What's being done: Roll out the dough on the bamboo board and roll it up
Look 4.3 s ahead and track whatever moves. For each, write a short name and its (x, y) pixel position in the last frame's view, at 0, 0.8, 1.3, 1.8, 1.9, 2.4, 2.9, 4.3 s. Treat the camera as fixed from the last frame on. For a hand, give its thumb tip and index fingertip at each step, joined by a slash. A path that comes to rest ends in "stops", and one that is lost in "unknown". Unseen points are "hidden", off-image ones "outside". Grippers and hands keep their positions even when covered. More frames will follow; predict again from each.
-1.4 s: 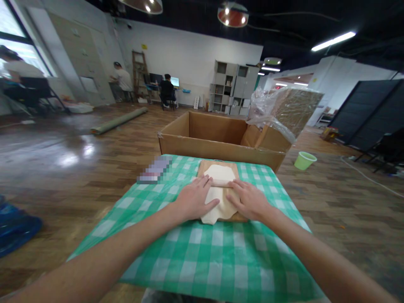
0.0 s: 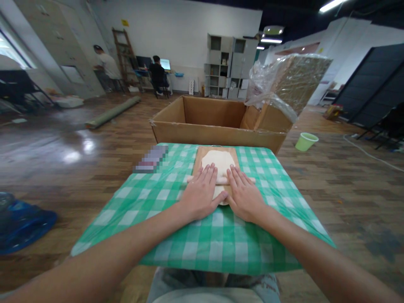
pale dough sheet: (219, 171) (219, 171) (219, 171) (219, 171) (219, 171) (219, 171) (219, 171) (211, 167)
wooden rolling pin: (222, 181) (218, 164) (222, 170) (223, 182) (223, 184) (218, 186) (215, 191) (230, 163)
left hand: (227, 192)/(220, 169) (217, 149)/(218, 141) (224, 162)/(216, 154) (227, 205)/(221, 178) (227, 212)/(222, 183) (222, 187)/(223, 183) (216, 176)/(216, 168) (211, 146)/(209, 146)
right hand: (225, 192)/(228, 171) (219, 150)/(223, 144) (222, 163)/(228, 153) (226, 200)/(229, 178) (226, 207)/(229, 182) (225, 176)/(223, 168) (215, 185)/(216, 170) (232, 169)/(238, 173)

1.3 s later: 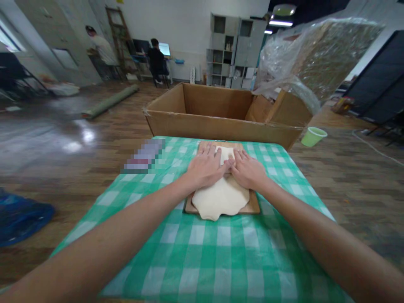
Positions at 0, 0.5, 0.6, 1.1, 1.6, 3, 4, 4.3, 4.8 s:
pale dough sheet: (221, 187) (221, 187) (221, 187) (221, 187) (221, 187) (215, 167) (216, 169) (219, 166) (219, 166)
wooden rolling pin: (228, 170) (231, 188) (231, 190) (224, 193) (221, 198) (238, 163) (234, 168) (218, 174) (226, 175)
left hand: (231, 162)/(221, 151) (236, 219)/(229, 183) (237, 228)/(230, 189) (230, 194)/(231, 189) (222, 180)/(221, 168) (215, 142)/(213, 141) (210, 170)/(206, 163) (203, 146)/(206, 153) (222, 169)/(218, 156)
right hand: (229, 163)/(235, 150) (234, 210)/(238, 182) (234, 219)/(238, 187) (234, 180)/(230, 169) (221, 191)/(222, 171) (240, 170)/(247, 175) (238, 176)/(243, 179) (220, 181)/(227, 180) (231, 167)/(229, 160)

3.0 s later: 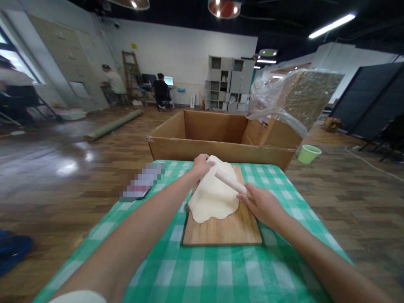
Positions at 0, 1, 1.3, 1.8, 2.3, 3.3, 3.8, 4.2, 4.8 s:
wooden rolling pin: (237, 187) (233, 192) (218, 200) (225, 199) (227, 217) (222, 190) (225, 200) (225, 216) (227, 231)
left hand: (214, 164)/(212, 164) (210, 195)/(205, 187) (203, 172)/(206, 178) (222, 193)/(218, 180) (229, 248)/(221, 207) (220, 176)/(218, 168) (222, 192)/(218, 178) (228, 243)/(222, 204) (229, 302)/(222, 234)
right hand: (240, 194)/(247, 199) (237, 201)/(243, 203) (220, 207)/(226, 205) (231, 192)/(228, 183) (234, 235)/(232, 202) (228, 181)/(228, 171) (228, 197)/(229, 180) (231, 239)/(230, 202) (236, 293)/(234, 232)

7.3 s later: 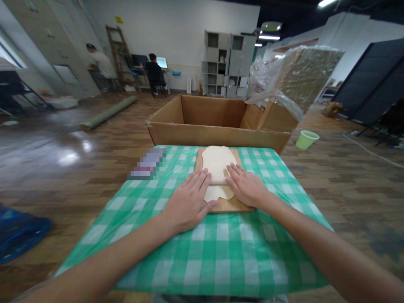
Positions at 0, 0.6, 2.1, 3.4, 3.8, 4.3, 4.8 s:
pale dough sheet: (218, 171) (218, 171) (216, 170) (223, 179) (219, 179) stops
wooden rolling pin: (218, 181) (226, 193) (219, 170) (240, 149) (224, 150) (220, 155) (220, 156)
left hand: (216, 202)/(213, 176) (224, 185)/(222, 171) (220, 146)/(219, 145) (224, 168)/(223, 163) (227, 181)/(223, 163) (226, 185)/(223, 165) (224, 183)/(218, 164)
right hand: (227, 179)/(227, 167) (229, 211)/(227, 184) (222, 175)/(222, 169) (240, 157)/(245, 162) (225, 155)/(228, 157) (221, 158)/(218, 152) (221, 167)/(217, 155)

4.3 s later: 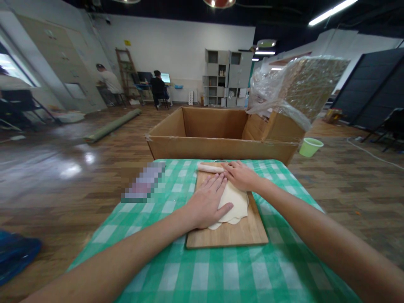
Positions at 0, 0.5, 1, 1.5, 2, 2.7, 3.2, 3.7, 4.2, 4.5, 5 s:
left hand: (233, 206)/(228, 181) (230, 203)/(223, 180) (223, 204)/(217, 182) (223, 196)/(219, 179) (220, 198)/(219, 182) (213, 262)/(223, 224) (206, 259)/(224, 222) (203, 241)/(215, 214) (216, 191)/(212, 186) (218, 191)/(214, 186) (206, 205)/(220, 196)
right hand: (225, 173)/(222, 165) (226, 184)/(221, 169) unknown

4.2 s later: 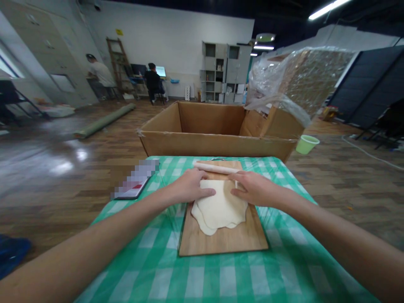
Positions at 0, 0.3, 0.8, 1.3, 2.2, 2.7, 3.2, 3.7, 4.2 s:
pale dough sheet: (220, 205) (220, 203) (221, 195) (221, 204) (220, 208) (220, 208) (220, 204) (220, 209) (219, 210)
left hand: (213, 190)/(209, 184) (214, 190)/(211, 184) (202, 205)/(217, 196) (192, 221)/(213, 212) (216, 199)/(217, 189) (212, 190)/(215, 182) (214, 184)/(210, 185) (213, 191)/(217, 194) (204, 196)/(215, 194)
right hand: (234, 189)/(230, 183) (234, 189)/(236, 188) (249, 203)/(234, 199) (254, 223)/(237, 213) (225, 195)/(216, 185) (221, 192)/(216, 182) (225, 192)/(219, 180) (225, 195)/(220, 188) (224, 200)/(215, 190)

